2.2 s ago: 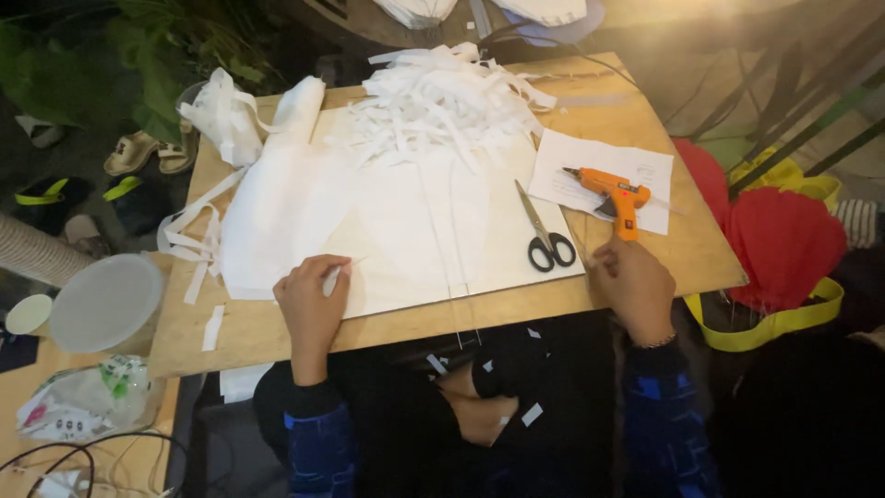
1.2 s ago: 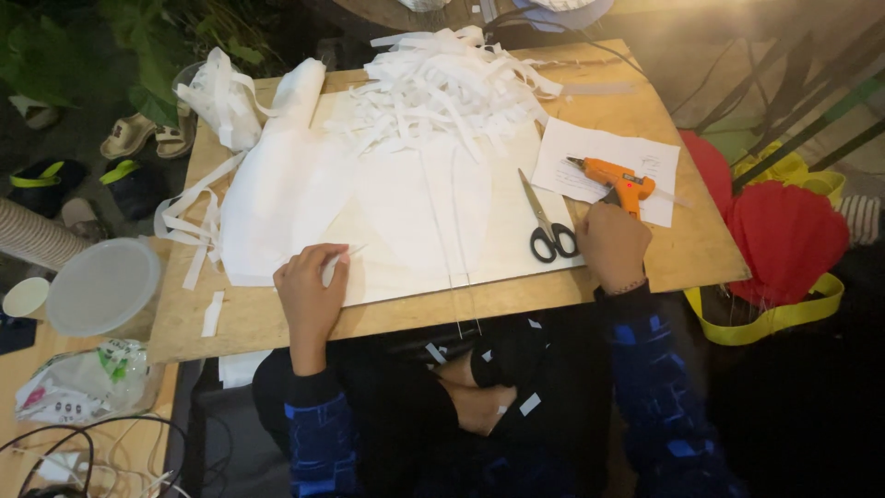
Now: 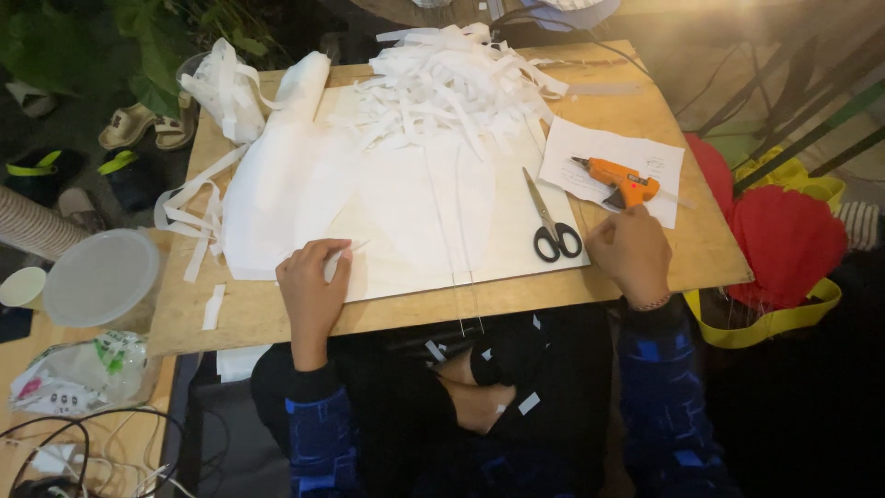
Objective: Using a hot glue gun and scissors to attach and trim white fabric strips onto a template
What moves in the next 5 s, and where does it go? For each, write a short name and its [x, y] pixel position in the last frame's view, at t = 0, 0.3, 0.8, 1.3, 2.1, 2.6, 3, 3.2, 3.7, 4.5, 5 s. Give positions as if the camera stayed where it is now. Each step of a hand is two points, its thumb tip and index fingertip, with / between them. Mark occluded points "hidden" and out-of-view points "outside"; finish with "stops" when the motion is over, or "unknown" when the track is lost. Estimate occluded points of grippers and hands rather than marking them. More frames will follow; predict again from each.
thin metal wire: hidden hidden hidden hidden [576, 226] hidden hidden hidden [484, 274] [419, 214] [411, 216]
left hand: [349, 253]/[350, 246] [348, 254]/[351, 247] [349, 255]/[350, 248] [348, 255]/[349, 248] [346, 257]/[348, 247] [343, 258]/[346, 247] [414, 282]/[418, 265] [483, 265]/[482, 235] [480, 258]/[480, 252] [400, 200]/[404, 189] [385, 191]/[389, 179]
right hand: [598, 238]/[604, 238] [597, 235]/[601, 235] [587, 241]/[589, 236] [605, 242]/[604, 235] [587, 249]/[589, 245] [609, 256]/[612, 255] [575, 304]/[572, 307] [520, 331]/[522, 339] [495, 342]/[497, 349] [484, 317]/[480, 312] [478, 331]/[475, 328]

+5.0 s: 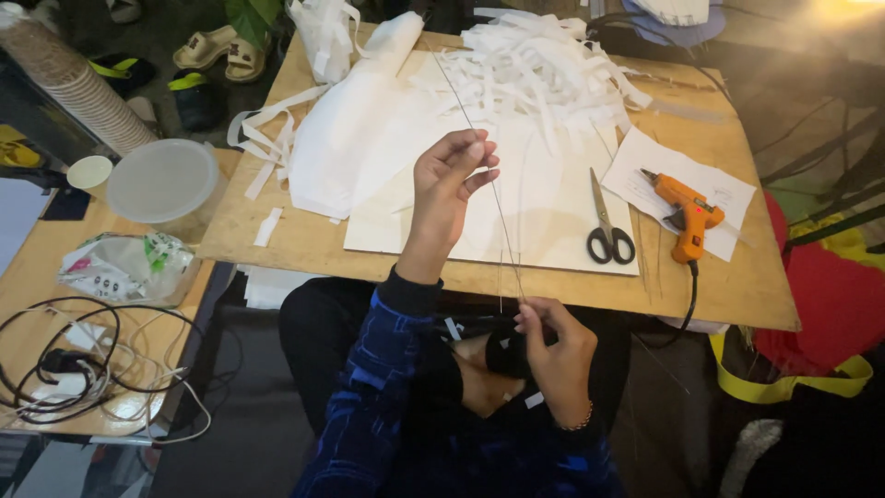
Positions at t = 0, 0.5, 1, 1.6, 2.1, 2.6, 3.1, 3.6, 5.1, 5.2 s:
thin metal wire: [492, 180] [485, 179] [497, 199] [489, 199] [492, 207] [493, 209] [525, 215] [493, 193] [471, 201] [472, 200]
left hand: [478, 148]/[483, 138] [464, 115]/[467, 105] [486, 156]/[490, 142] [470, 147]/[473, 132] [478, 158]/[481, 139] [480, 159]/[479, 141] [527, 260]/[531, 240] [524, 284]/[523, 270] [500, 268]/[505, 266] [500, 263]/[504, 261]
right hand: [525, 307]/[522, 303] [516, 315]/[512, 310] [517, 304]/[518, 282] [499, 316]/[498, 307] [502, 324]/[499, 320] [499, 323]/[496, 319] [523, 307]/[523, 302] [519, 313]/[522, 307] [503, 328]/[505, 319] [504, 325]/[503, 320]

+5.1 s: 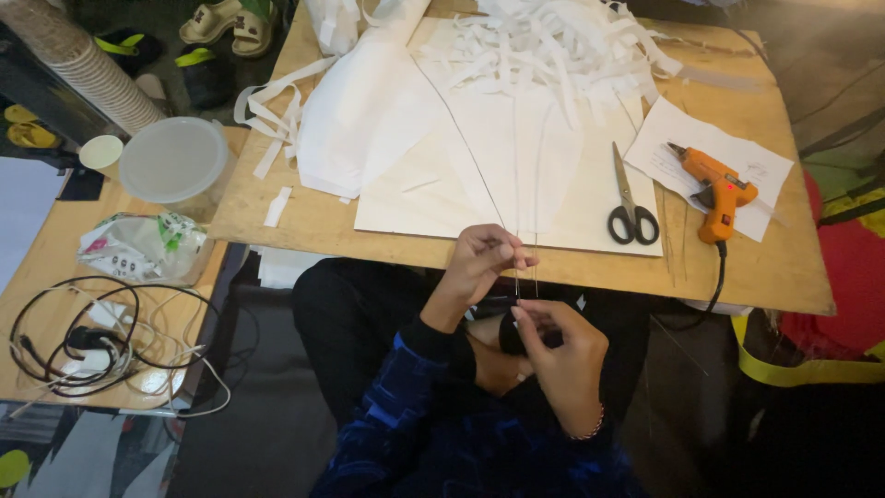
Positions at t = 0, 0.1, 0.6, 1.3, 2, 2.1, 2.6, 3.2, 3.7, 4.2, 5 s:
thin metal wire: [483, 180] [484, 179] [501, 164] [510, 185] [519, 177] [516, 178] [525, 156] [522, 157] [526, 158] [535, 167] [510, 157]
left hand: [513, 251]/[519, 248] [513, 246]/[517, 243] [521, 230]/[523, 229] [515, 198]/[513, 200] [520, 176]/[522, 181] [516, 179]/[520, 184] [523, 179]/[523, 180] [522, 174]/[524, 169] [526, 173]/[530, 168] [536, 183]/[539, 177] [505, 130]/[509, 125]
right hand: [515, 312]/[518, 303] [516, 310]/[516, 305] [523, 305]/[522, 303] [525, 317]/[528, 319] [517, 321]/[520, 326] [512, 316]/[510, 313] [503, 304]/[501, 288] [506, 283]/[519, 248] [508, 290]/[522, 254] [522, 280]/[538, 241] [506, 311]/[515, 288]

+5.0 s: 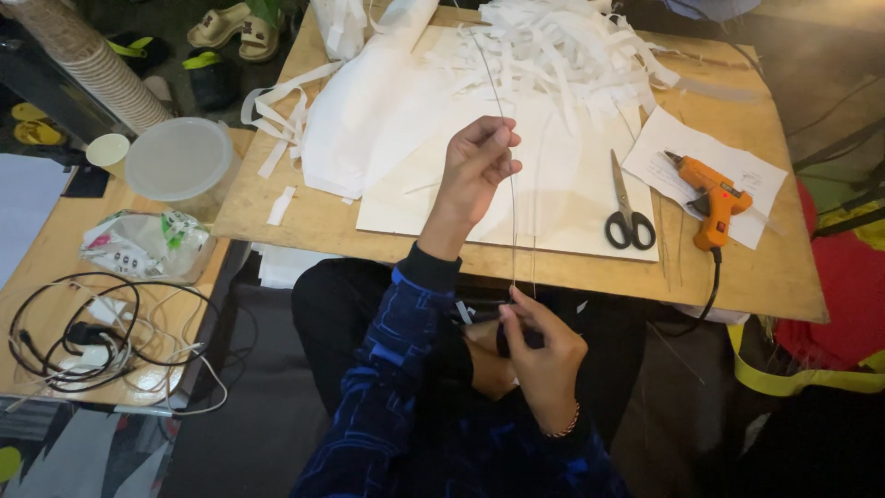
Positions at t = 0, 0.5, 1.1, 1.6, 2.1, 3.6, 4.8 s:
thin metal wire: [510, 159] [504, 160] [508, 161] [510, 161] [513, 172] [517, 201] [518, 204]
left hand: [506, 133]/[510, 129] [496, 128]/[501, 124] [502, 127]/[510, 122] [508, 124]/[513, 121] [510, 151]/[515, 146] [517, 173]/[518, 169] [514, 180]/[521, 171]
right hand: [504, 310]/[514, 288] [510, 307]/[512, 302] [513, 304]/[511, 303] [511, 301]/[513, 310] [543, 287]/[535, 271] [511, 301]/[500, 291] [515, 310]/[505, 298]

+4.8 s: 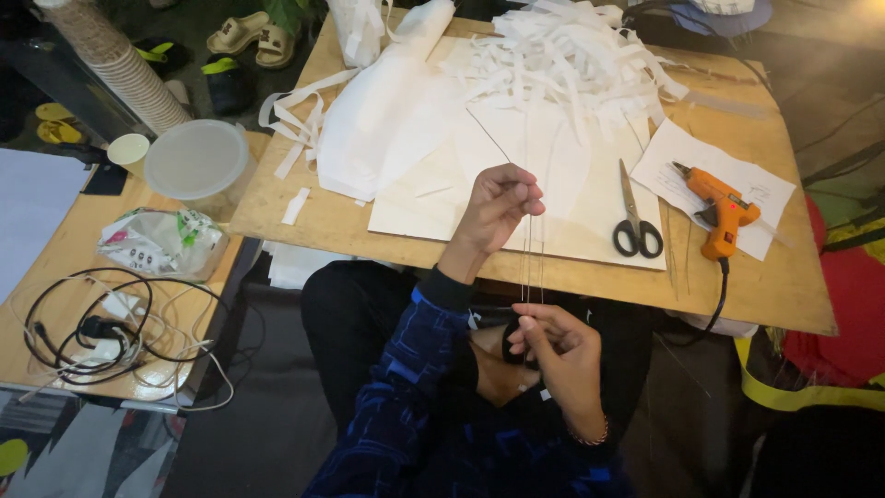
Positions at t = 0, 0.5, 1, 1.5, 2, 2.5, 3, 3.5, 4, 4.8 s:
thin metal wire: [530, 214] [529, 214] [533, 216] [533, 210] [532, 208] [537, 210] [537, 207] [543, 205] [538, 205] [549, 208]
left hand: [526, 191]/[533, 182] [525, 179]/[536, 174] [526, 173]/[536, 167] [529, 170]/[538, 162] [531, 169]/[542, 163] [530, 164]/[543, 153] [528, 150]/[545, 141] [541, 148]/[556, 138] [543, 141]/[553, 132] [550, 131]/[566, 117]

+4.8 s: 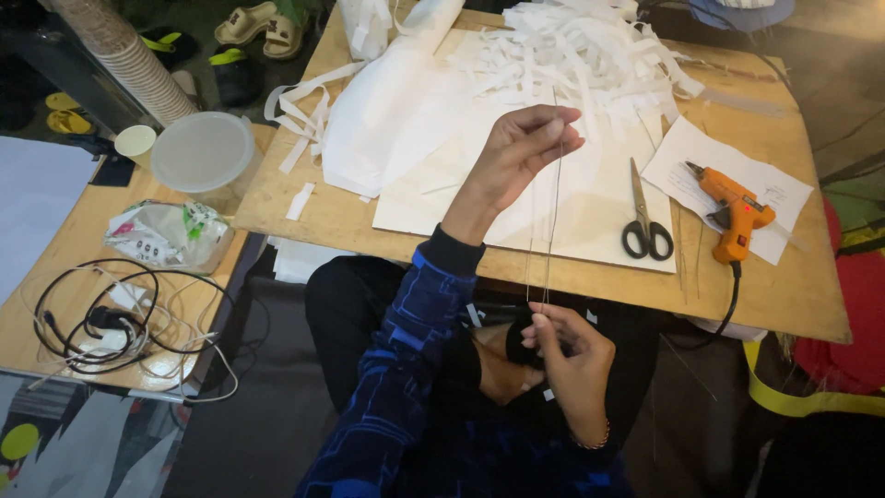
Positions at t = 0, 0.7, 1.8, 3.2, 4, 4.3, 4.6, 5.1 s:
thin metal wire: [556, 208] [557, 210] [532, 221] [579, 204] [561, 292] [555, 281] [551, 275] [552, 269]
left hand: [559, 129]/[576, 114] [560, 126]/[577, 112] [535, 141]/[536, 130] [565, 251]/[578, 250] [553, 298]/[557, 287] [544, 293]/[551, 286] [539, 281]/[545, 278] [541, 278]/[542, 277]
right hand: [538, 317]/[533, 305] [538, 321]/[533, 311] [526, 342]/[515, 337] [540, 327]/[538, 307] [575, 282]/[580, 264] [564, 272]/[570, 263] [559, 266]/[572, 263] [589, 244]/[585, 245]

